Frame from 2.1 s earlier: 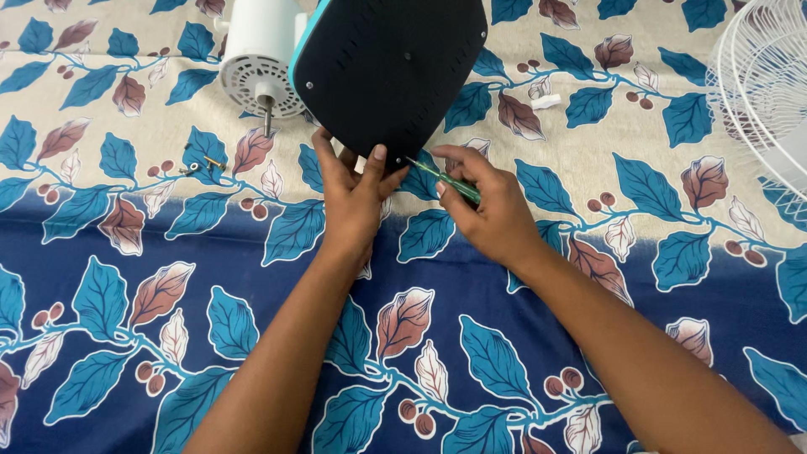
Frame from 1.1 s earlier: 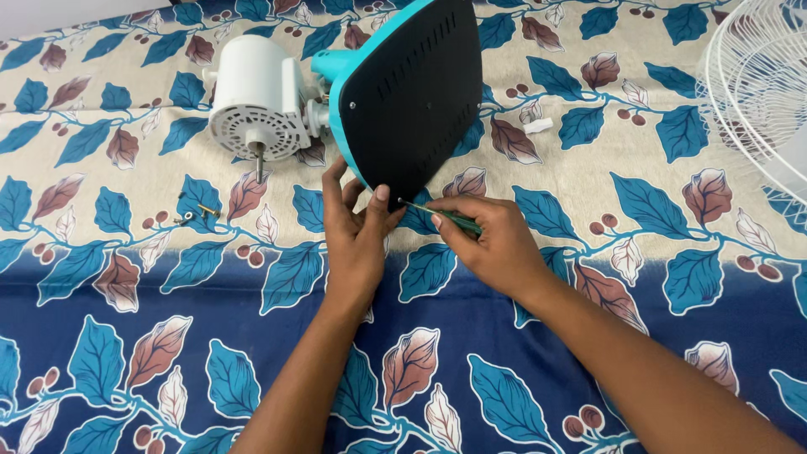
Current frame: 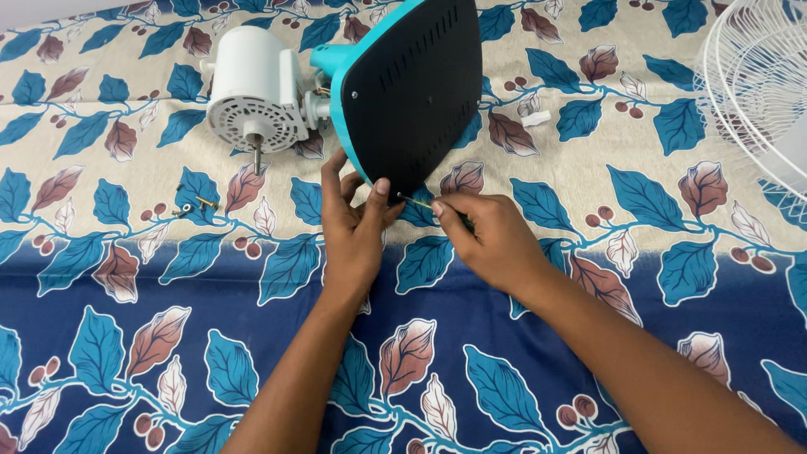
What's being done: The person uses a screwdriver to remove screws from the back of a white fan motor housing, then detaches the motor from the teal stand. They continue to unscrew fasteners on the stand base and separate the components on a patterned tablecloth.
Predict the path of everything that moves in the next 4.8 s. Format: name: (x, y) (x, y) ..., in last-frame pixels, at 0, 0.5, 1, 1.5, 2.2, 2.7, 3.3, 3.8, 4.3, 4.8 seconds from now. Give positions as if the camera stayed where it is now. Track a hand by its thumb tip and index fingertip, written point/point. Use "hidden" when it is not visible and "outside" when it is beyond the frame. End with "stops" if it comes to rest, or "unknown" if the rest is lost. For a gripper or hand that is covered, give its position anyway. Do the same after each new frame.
green-handled screwdriver: (444, 212) (442, 209) (436, 210) (421, 204) (437, 210) (429, 206) (433, 208) (441, 215) (436, 212) (444, 215)
teal fan stand with black base and white motor: (401, 93) (411, 98) (411, 100) (407, 100) (411, 110) stops
right hand: (436, 209)/(434, 208) (438, 211)/(434, 204) (440, 220)/(432, 201) (448, 220)/(420, 200) (439, 216)/(437, 204) (448, 224)/(435, 203) (440, 221)/(431, 203) (435, 222)/(435, 205) (436, 220)/(428, 204) (430, 217)/(434, 211)

